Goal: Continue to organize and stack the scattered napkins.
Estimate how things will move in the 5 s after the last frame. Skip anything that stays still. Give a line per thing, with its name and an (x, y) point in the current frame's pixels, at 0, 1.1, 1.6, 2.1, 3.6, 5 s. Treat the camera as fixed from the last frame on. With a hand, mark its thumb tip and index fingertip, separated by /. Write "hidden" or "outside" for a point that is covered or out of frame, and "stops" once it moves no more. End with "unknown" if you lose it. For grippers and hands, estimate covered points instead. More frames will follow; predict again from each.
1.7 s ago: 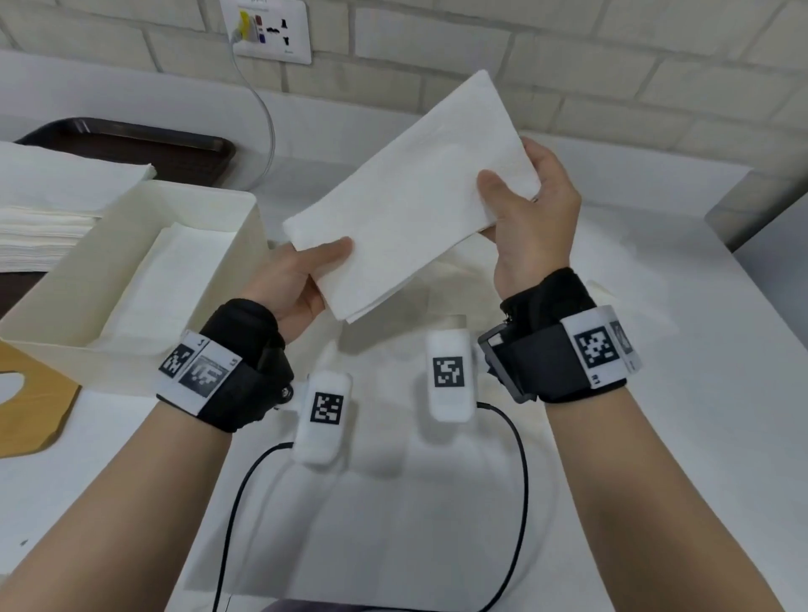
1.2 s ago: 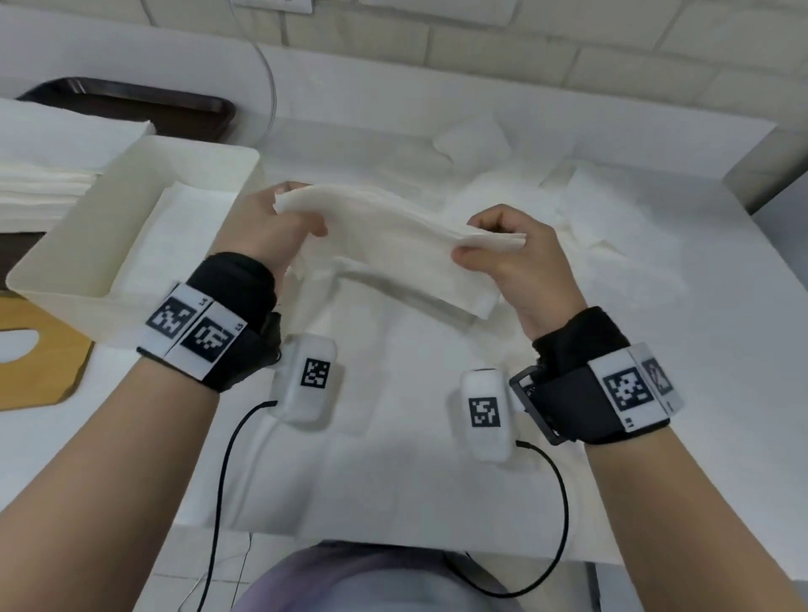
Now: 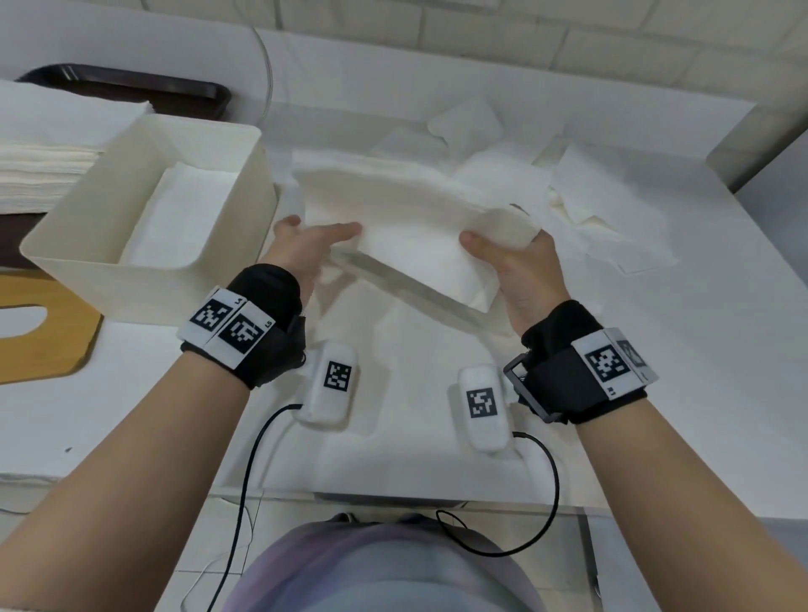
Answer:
stack of white napkins: (414, 233) (357, 141) (338, 147) (360, 133) (378, 152) (364, 153)
left hand: (356, 226)/(317, 224) (340, 171)/(361, 159) unknown
right hand: (457, 236)/(471, 211) (400, 200)/(438, 143) (425, 231)/(422, 236) (429, 208)/(422, 186) (387, 162)/(401, 150) (397, 144)/(416, 99)

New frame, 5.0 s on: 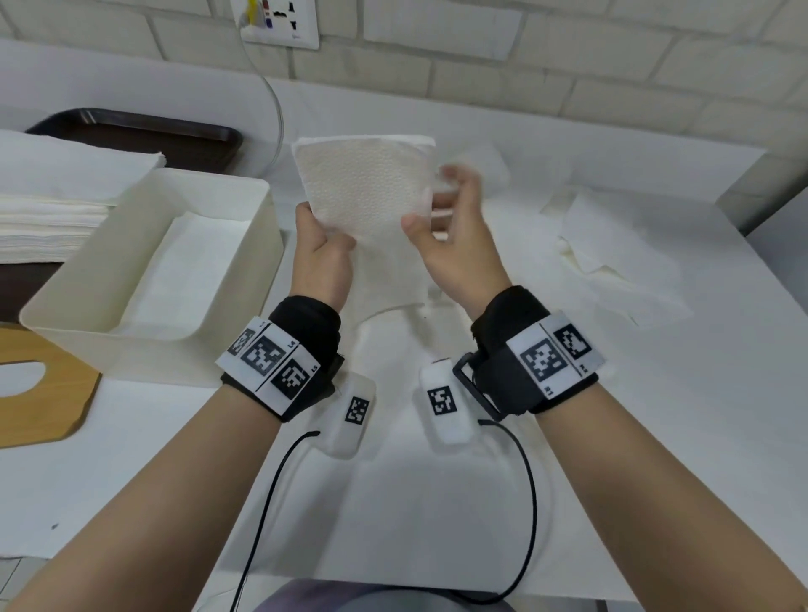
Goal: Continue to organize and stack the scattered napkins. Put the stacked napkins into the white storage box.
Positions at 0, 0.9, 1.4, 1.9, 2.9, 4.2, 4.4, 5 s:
stack of white napkins: (372, 221) (271, 240) (181, 250) (188, 269) (194, 246) hidden hidden hidden
stack of white napkins: hidden hidden hidden hidden hidden (593, 216) (538, 229) (458, 255)
left hand: (351, 239)/(345, 203) (267, 273)/(225, 168) (123, 296)/(144, 264) (204, 317)/(218, 285) (235, 224)/(250, 226) (582, 247)/(562, 248) (532, 221)/(529, 210) (434, 238)/(427, 178)
right hand: (406, 210)/(425, 164) (313, 164)/(288, 83) (213, 173)/(184, 176) (209, 268)/(178, 235) (295, 230)/(292, 201) (650, 217)/(618, 224) (568, 313)/(568, 270) (574, 345)/(529, 333)

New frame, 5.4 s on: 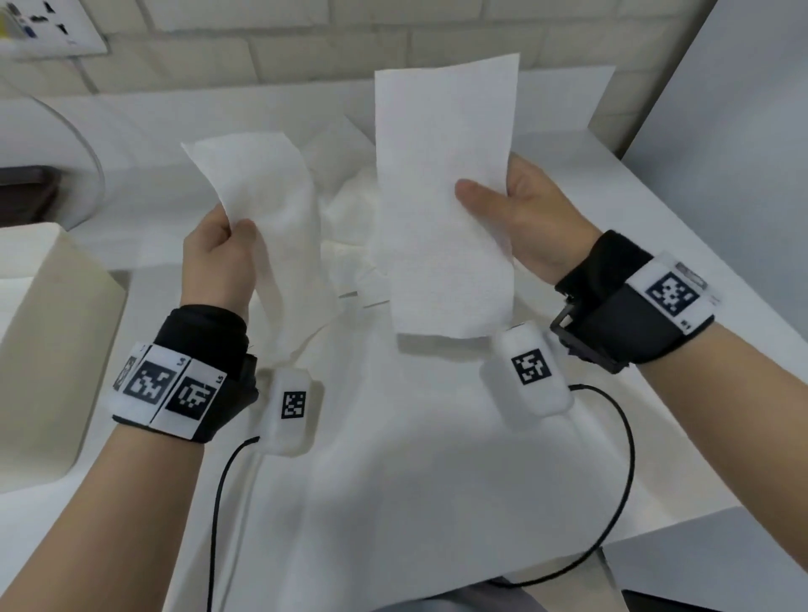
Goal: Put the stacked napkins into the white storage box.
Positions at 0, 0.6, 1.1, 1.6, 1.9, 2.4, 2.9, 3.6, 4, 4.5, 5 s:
stack of white napkins: (275, 233) (370, 252) (335, 265) (341, 269) (345, 271) (356, 280) (332, 263) (369, 288) (346, 282) (319, 268) (294, 233)
white napkin: (446, 202) (370, 252) hidden hidden hidden hidden hidden hidden hidden hidden hidden
white napkin: hidden hidden (471, 174) (474, 195) (472, 204) (510, 215) (460, 170) (369, 288) hidden hidden hidden
white napkin: hidden hidden hidden hidden hidden hidden hidden hidden (459, 215) (429, 160) (394, 245)
left hand: (252, 231)/(276, 207) (330, 186)/(349, 186) (309, 243)/(304, 201) (315, 247)/(322, 215) (321, 250)/(327, 218) (333, 258)/(340, 229) (288, 226)/(298, 198) (360, 260)/(340, 224) (331, 257)/(317, 227) (295, 246)/(287, 220) (290, 201)/(301, 186)
right hand: (449, 183)/(433, 159) (364, 216)/(376, 198) (450, 217)/(469, 180) (432, 264)/(451, 217) (458, 261)/(452, 217) (453, 259)/(477, 213) (495, 129)/(476, 138) (414, 246)/(429, 222) (465, 254)/(476, 219) (461, 135)/(453, 134) (365, 175)/(368, 162)

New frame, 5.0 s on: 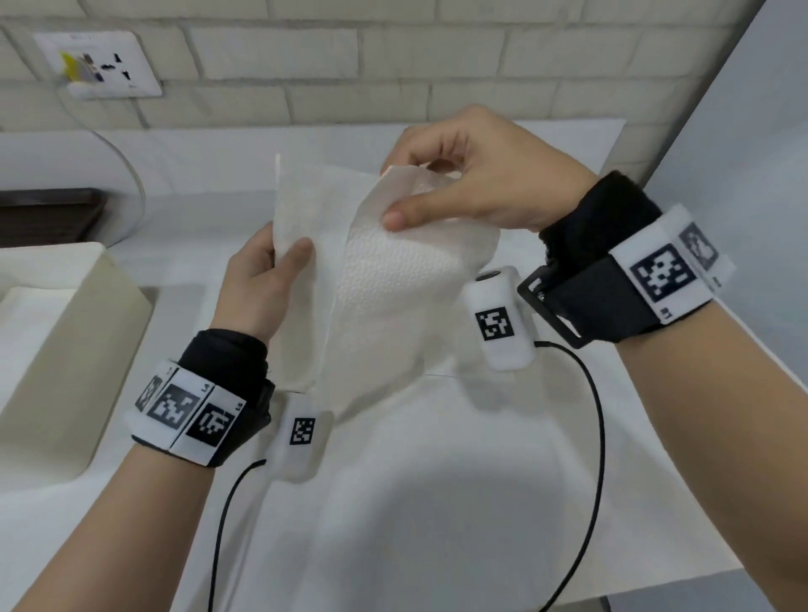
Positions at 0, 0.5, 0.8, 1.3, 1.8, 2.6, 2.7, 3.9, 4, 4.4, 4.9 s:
stack of white napkins: (309, 265) (326, 326) (258, 292) (173, 234) (162, 259) (180, 269) (159, 241) (197, 269) (186, 277) (229, 313) (241, 319)
white napkin: (398, 284) (330, 325) hidden hidden hidden hidden hidden hidden hidden hidden hidden
left hand: (308, 236)/(319, 224) (305, 250)/(304, 238) (214, 249)/(188, 230) (162, 287)/(101, 223) (150, 281)/(68, 229) (130, 263)/(107, 239) (142, 265)/(93, 227) (190, 287)/(145, 250) (160, 273)/(82, 234) (187, 299)/(185, 277) (194, 295)/(161, 285)
right hand: (375, 221)/(379, 209) (295, 235)/(309, 210) (266, 268)/(289, 232) (224, 268)/(209, 224) (184, 270)/(173, 210) (192, 282)/(195, 231) (199, 264)/(188, 229) (229, 286)/(230, 258) (224, 277)/(224, 253) (258, 295)/(243, 284) (264, 305)/(251, 284)

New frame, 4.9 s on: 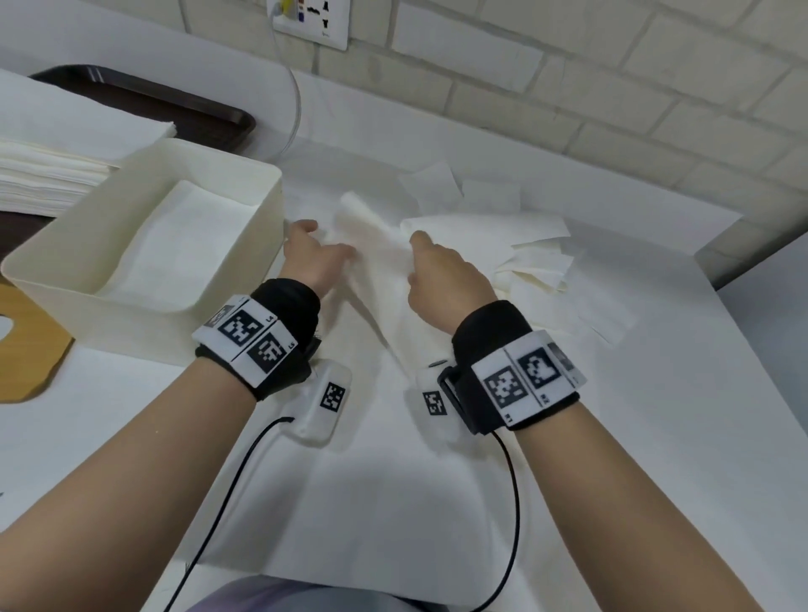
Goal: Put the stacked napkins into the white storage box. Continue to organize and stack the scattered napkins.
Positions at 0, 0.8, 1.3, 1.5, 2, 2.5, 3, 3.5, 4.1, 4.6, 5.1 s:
stack of white napkins: (381, 278) (370, 219) (363, 217) (369, 227) (276, 208) (202, 246) (200, 248) (200, 236) (178, 238) stops
bunch of white napkins: hidden hidden hidden hidden hidden hidden hidden hidden (416, 304) (428, 303) (452, 256)
left hand: (346, 241)/(312, 222) (328, 245)/(323, 218) (324, 242)/(322, 218) (321, 236)/(328, 216) (215, 201)/(220, 175) (154, 302)/(157, 256) (146, 287)/(145, 262) (200, 262)/(208, 271) (391, 290)/(394, 296) (418, 310)/(422, 283) (440, 229)/(440, 229)
right hand: (420, 274)/(408, 250) (389, 237)/(417, 189) (398, 171)/(380, 116) (409, 145)/(394, 126) (330, 108)/(313, 97) (247, 194)/(231, 195) (238, 233)/(233, 214) (221, 184)/(198, 181) (450, 343)/(452, 317) (453, 305)/(446, 295) (474, 247)/(476, 242)

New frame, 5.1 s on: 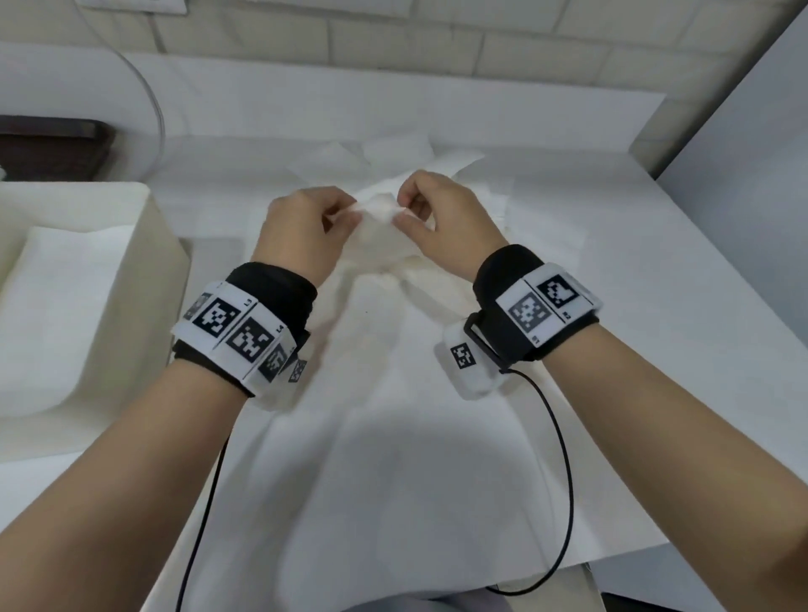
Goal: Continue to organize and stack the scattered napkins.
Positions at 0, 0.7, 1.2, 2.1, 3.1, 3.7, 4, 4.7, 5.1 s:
bunch of white napkins: (372, 233) (340, 203) (335, 186) (309, 187) (274, 155) (347, 168) (371, 180) (396, 227) (387, 237)
folded white napkin: hidden (434, 173) (448, 102) (434, 235) (395, 169) (373, 166) (381, 185) hidden hidden
left hand: (353, 204)/(356, 203) (290, 91)/(299, 100) (293, 34)/(290, 75) (289, 59)/(297, 79) (273, 77)/(262, 51) (339, 40)/outside (362, 84)/(381, 83) (365, 165)/(356, 140) (351, 179)/(339, 163)
right hand: (397, 214)/(398, 206) (484, 135)/(474, 132) (517, 67)/(521, 74) (459, 181)/(445, 177) (423, 52)/(411, 9) (396, 56)/(397, 47) (395, 53)/(409, 59) (490, 220)/(511, 183) (543, 357)/(499, 310)

